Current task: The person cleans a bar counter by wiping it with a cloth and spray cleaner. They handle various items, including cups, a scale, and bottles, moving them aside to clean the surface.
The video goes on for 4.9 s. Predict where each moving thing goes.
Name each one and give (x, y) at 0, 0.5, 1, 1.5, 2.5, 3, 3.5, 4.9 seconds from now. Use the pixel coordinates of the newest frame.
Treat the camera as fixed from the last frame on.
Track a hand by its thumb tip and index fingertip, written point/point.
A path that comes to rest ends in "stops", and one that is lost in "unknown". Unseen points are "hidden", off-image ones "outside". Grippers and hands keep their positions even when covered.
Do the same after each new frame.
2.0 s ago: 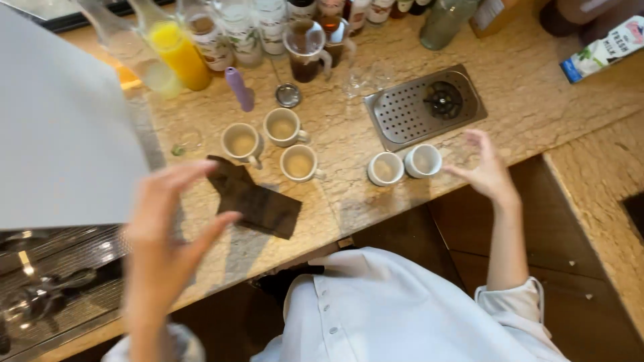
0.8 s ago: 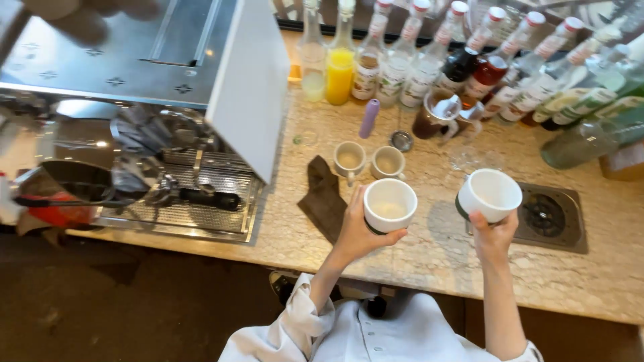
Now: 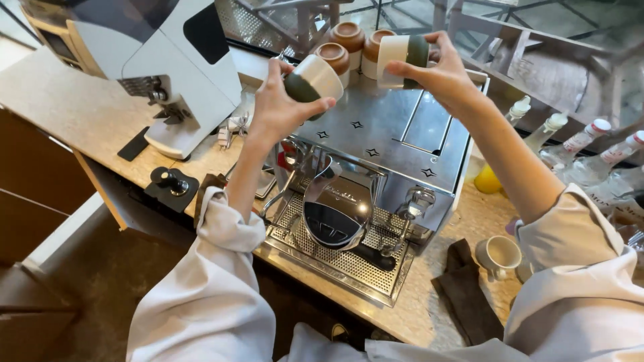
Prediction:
green and white cup: (313, 82) (322, 96) (323, 97) (323, 99) (317, 96) stops
green and white cup: (401, 61) (369, 77) (364, 83) (364, 84) hidden hidden hidden (370, 79)
cream mug: (524, 269) (524, 269) (524, 269) (524, 269) (524, 269) (540, 271) (562, 275) (422, 62)
cream mug: (555, 321) (555, 321) (555, 321) (555, 321) (555, 321) (552, 315) (542, 313) (461, 294)
left hand: (333, 106)/(294, 78) (343, 107)/(303, 78) (341, 107)/(296, 72) (341, 110)/(301, 76) (545, 316)/(554, 289) (560, 342)/(539, 291) (554, 339)/(533, 289) (461, 326)/(455, 273)
right hand: (392, 74)/(415, 48) (360, 100)/(366, 54) (353, 102)/(364, 61) (350, 103)/(362, 59) outside (559, 300)/(556, 294) (591, 298)/(591, 312) (435, 84)/(440, 89)

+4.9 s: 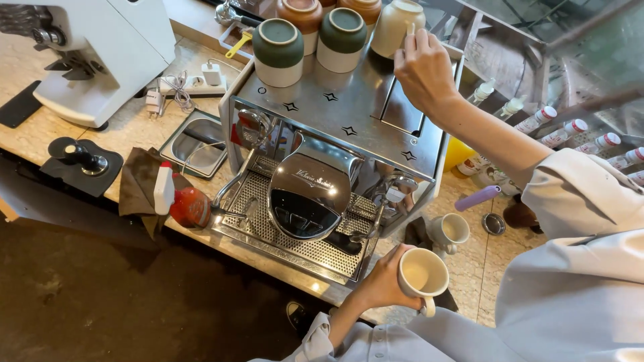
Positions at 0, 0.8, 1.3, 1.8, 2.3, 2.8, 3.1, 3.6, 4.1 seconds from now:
cream mug: (396, 28) (398, 33) (405, 42) (405, 42) (405, 42) (405, 42) (405, 42) (406, 38) (402, 42)
cream mug: (423, 274) (432, 273) (481, 261) (537, 264) (531, 89) (451, 49) (446, 50) (451, 50) (446, 51)
left hand: (423, 304)/(417, 253) (432, 303)/(429, 253) (492, 295)/(470, 230) (547, 296)/(540, 238) (471, 263)/(452, 206) (414, 258)/(407, 200) (428, 106)/(444, 61) (402, 64)/(425, 13) (410, 63)/(412, 16)
right hand: (409, 55)/(413, 61) (406, 61)/(400, 55) (498, 262)/(480, 264) (546, 286)/(539, 294) (534, 120)/(527, 129) (458, 67)/(455, 75) stops

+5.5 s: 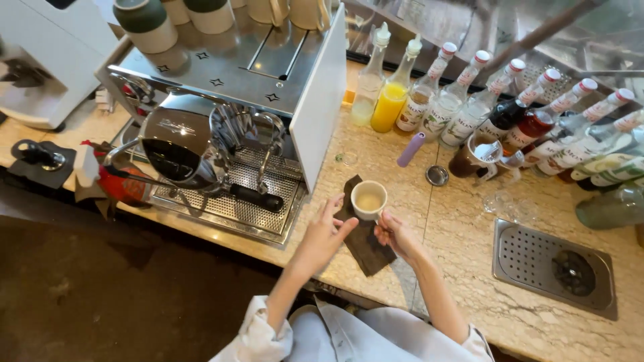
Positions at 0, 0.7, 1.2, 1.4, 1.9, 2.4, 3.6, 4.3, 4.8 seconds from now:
cream mug: (368, 199) (339, 220) (368, 185) (386, 139) (257, 24) (253, 26) hidden hidden (247, 30)
brown cloth: (370, 249) (370, 249) (370, 249) (370, 249) (370, 249) (370, 249) (370, 249) (361, 228) (278, 146)
left hand: (358, 221)/(346, 199) (351, 227)/(327, 199) (366, 192)/(350, 174) (336, 188)/(337, 186) (305, 211)/(313, 198) (302, 224)/(308, 209) (239, 275)/(245, 285) (300, 265)/(303, 276) (264, 138)/(252, 123)
right hand: (382, 213)/(382, 226) (349, 242)/(347, 243) (389, 215)/(387, 216) (406, 174)/(401, 182) (281, 43)/(285, 60) (270, 41)/(273, 56) (389, 103)/(382, 108) (368, 234)/(375, 225) (290, 139)/(289, 119)

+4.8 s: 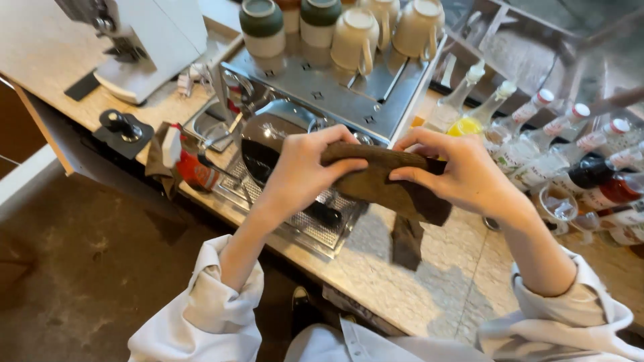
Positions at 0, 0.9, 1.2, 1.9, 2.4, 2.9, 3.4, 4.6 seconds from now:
brown cloth: (387, 179) outside outside stops
brown cloth: (406, 242) (406, 242) (406, 242) (415, 240) (432, 284) (439, 246) (417, 275) (384, 38)
left hand: (367, 166)/(359, 149) outside outside (411, 252)/(414, 242) (447, 263)/(440, 253) (402, 258)/(414, 249) (392, 265)/(394, 258) outside
right hand: (391, 170)/(394, 151) outside (461, 112)/(454, 118) (426, 227)/(425, 223) (442, 267)/(449, 256) (462, 273)/(459, 266) (439, 283)/(442, 277) (443, 25)/(450, 19)

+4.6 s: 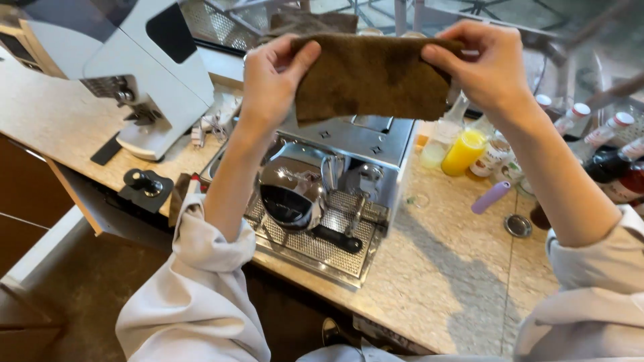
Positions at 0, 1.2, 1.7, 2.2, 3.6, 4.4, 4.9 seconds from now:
brown cloth: (180, 196) (180, 196) (190, 200) (135, 253) (477, 291) (457, 287) (458, 292)
left hand: (321, 49)/(321, 46) (146, 148)/(152, 148) (195, 212)/(183, 230) (110, 254)/(98, 262) (460, 283)/(456, 276) (431, 283)/(423, 274) (429, 297)/(433, 268)

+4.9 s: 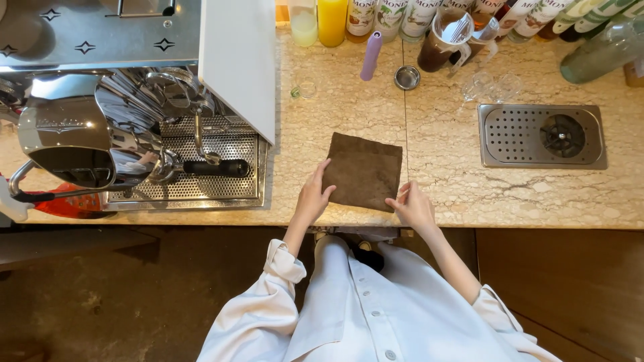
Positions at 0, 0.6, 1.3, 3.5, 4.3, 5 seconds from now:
small clear glass: (475, 87) (475, 87) (475, 87) (475, 87) (476, 89) (382, 167)
small clear glass: (502, 88) (502, 88) (502, 88) (502, 88) (503, 90) (450, 130)
left hand: (336, 189)/(331, 161) (334, 199)/(337, 194) (340, 180)/(321, 162) (277, 238)/(290, 226) (483, 104)/(469, 72) (403, 169)/(375, 151)
right hand: (385, 202)/(401, 192) (391, 208)/(388, 203) (364, 197)/(365, 173) unknown

